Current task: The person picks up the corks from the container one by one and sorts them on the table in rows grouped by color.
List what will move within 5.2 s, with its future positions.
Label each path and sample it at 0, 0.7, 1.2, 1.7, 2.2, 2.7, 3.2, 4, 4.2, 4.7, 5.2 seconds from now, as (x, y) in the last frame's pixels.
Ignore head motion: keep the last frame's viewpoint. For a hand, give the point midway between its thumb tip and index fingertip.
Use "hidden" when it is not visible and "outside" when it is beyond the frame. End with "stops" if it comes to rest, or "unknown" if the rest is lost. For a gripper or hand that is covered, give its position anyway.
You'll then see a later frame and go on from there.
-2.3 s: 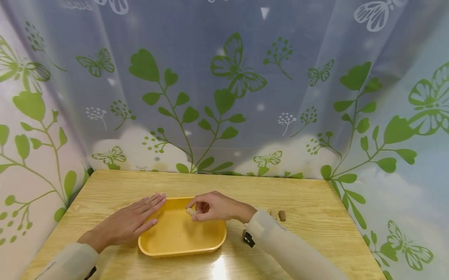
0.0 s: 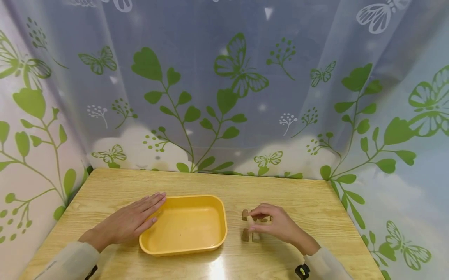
light beige cork: (250, 222) (261, 226) (267, 231) (267, 234) stops
right hand: (247, 218) (258, 223) (263, 227) (263, 230) stops

